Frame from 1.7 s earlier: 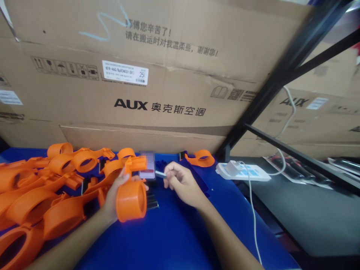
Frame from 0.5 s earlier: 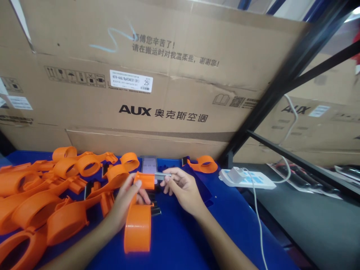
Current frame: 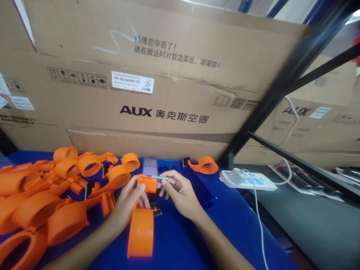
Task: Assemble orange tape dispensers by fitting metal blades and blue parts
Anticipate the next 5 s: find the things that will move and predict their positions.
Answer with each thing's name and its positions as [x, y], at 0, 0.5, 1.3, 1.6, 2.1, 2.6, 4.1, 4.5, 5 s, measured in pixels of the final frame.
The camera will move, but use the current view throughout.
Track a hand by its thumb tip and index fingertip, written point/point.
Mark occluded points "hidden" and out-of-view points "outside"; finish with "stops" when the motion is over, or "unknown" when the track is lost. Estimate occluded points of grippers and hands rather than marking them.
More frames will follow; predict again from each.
orange tape dispenser body: [141, 219] [142, 214] [144, 215] [144, 216] [137, 207] [141, 213] [138, 220] stops
silver metal blade: [159, 178] [156, 174] [152, 175] [149, 176] [140, 168] [144, 171] [140, 175] stops
black plastic strip: hidden hidden hidden hidden [157, 212] [168, 180] [143, 180] stops
left hand: [145, 182]/[148, 180] [142, 179]/[143, 179] [145, 181]/[145, 172] [146, 182]/[146, 173] [137, 174]/[137, 187] [142, 179]/[144, 178] [140, 177]/[143, 197] stops
right hand: [162, 179]/[161, 177] [167, 175]/[164, 174] [162, 182]/[158, 179] [160, 183]/[156, 179] [157, 219]/[154, 211] [169, 185]/[167, 181] [161, 207]/[159, 208] [162, 203]/[161, 200] [169, 185]/[169, 175]

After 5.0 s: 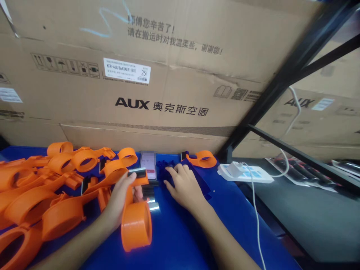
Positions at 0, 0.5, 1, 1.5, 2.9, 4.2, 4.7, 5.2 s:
orange tape dispenser body: [136, 214] [136, 214] [136, 218] [146, 215] [144, 218] [141, 221] [140, 214] [139, 207]
small blue plastic cap: hidden hidden [156, 175] [163, 170] [145, 177] [147, 189] [139, 180] [136, 176]
left hand: [137, 171]/[138, 191] [138, 171]/[139, 188] [140, 174]/[145, 196] [141, 178]/[143, 185] [143, 180]/[144, 183] [155, 192]/[159, 178] [144, 180]/[154, 181] [140, 177]/[145, 185]
right hand: [167, 179]/[167, 169] [167, 177]/[167, 176] [161, 178]/[161, 175] [162, 175]/[163, 167] [156, 187]/[147, 174] [151, 188]/[158, 180] [159, 175]/[158, 170] [185, 162]/[187, 158]

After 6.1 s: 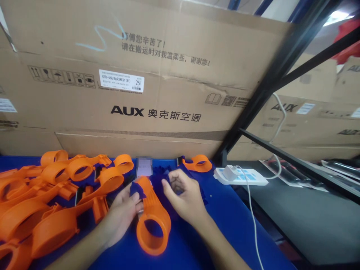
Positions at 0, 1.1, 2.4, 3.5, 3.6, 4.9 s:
orange tape dispenser body: [152, 212] [148, 200] [143, 181] [151, 196] [153, 189] [210, 187]
long blue plastic cover: [168, 182] [154, 186] [147, 196] [144, 181] [143, 180] hidden
left hand: [139, 189]/[143, 183] [137, 186]/[135, 170] unknown
right hand: [164, 179]/[169, 182] [153, 192]/[148, 177] [147, 206]/[149, 185] [162, 194]/[153, 171] [158, 193]/[156, 172] unknown

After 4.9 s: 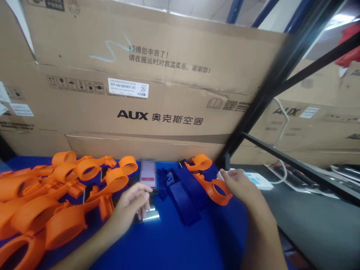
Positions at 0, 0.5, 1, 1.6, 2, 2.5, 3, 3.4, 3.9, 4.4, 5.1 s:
orange tape dispenser body: [72, 221] [72, 221] [78, 213] [117, 226] [168, 206] [128, 195] [124, 198] [126, 198] [132, 214] [140, 220] [141, 220]
silver metal blade: hidden hidden hidden hidden hidden hidden hidden hidden [161, 186] [162, 176] [161, 175]
left hand: [148, 192]/[152, 192] [139, 185]/[138, 166] [82, 219]/[84, 196] [119, 229]/[119, 209] [165, 198]/[166, 180] [133, 175]/[140, 180] [126, 173]/[135, 186] [129, 174]/[137, 187] [138, 181]/[140, 182] [143, 185]/[144, 183] [143, 185]/[144, 183]

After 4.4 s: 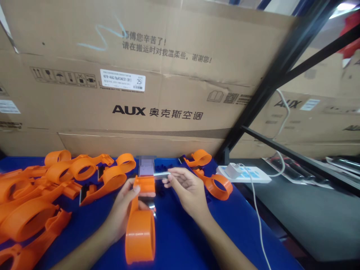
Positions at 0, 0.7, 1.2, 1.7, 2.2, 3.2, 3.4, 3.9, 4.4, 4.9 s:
orange tape dispenser body: [140, 221] [141, 220] [145, 225] [144, 222] [147, 224] [137, 220] [137, 219] [145, 222] [147, 224] [133, 225]
silver metal blade: [161, 173] [161, 173] [157, 178] [155, 176] [150, 179] [146, 176] [145, 174] [149, 178] [149, 180] [143, 179]
black plastic strip: hidden hidden hidden hidden hidden hidden [160, 181] [154, 184] [152, 186] [144, 185]
left hand: [142, 184]/[143, 181] [142, 183]/[143, 181] [144, 187]/[144, 184] [143, 185]/[143, 184] [145, 190]/[146, 185] [141, 183]/[142, 183] [140, 182]/[143, 180] [148, 190]/[147, 182] [147, 192]/[148, 186] [141, 182]/[139, 190]
right hand: [169, 175]/[169, 170] [168, 175]/[169, 171] [165, 178]/[166, 175] [168, 178]/[164, 179] [164, 184]/[159, 185] [159, 191]/[156, 188] [165, 184]/[163, 182] [162, 189]/[157, 182] [159, 193]/[153, 182] [168, 184]/[161, 172]

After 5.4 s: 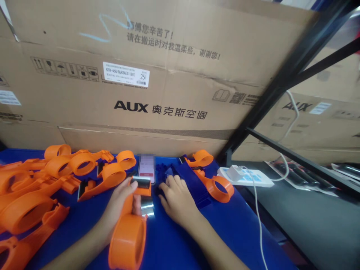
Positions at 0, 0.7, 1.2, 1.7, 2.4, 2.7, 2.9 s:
orange tape dispenser body: [129, 227] [133, 226] [141, 230] [141, 228] [141, 227] [133, 239] [137, 240]
black plastic strip: [142, 184] [142, 182] [139, 187] [137, 187] [137, 187] [141, 193] [144, 198]
small blue plastic cap: hidden [166, 177] [153, 186] [149, 186] [147, 186] [152, 197] [153, 205]
left hand: [139, 180]/[136, 190] [138, 179]/[139, 193] [146, 191]/[144, 192] [146, 190]/[145, 191] [145, 189]/[143, 190] [151, 207]/[147, 179] [154, 217]/[151, 181]
right hand: [161, 193]/[161, 189] [164, 182]/[166, 168] [156, 193]/[151, 178] [154, 197]/[148, 175] [154, 200]/[146, 176] [158, 192]/[154, 172] [156, 197]/[150, 178]

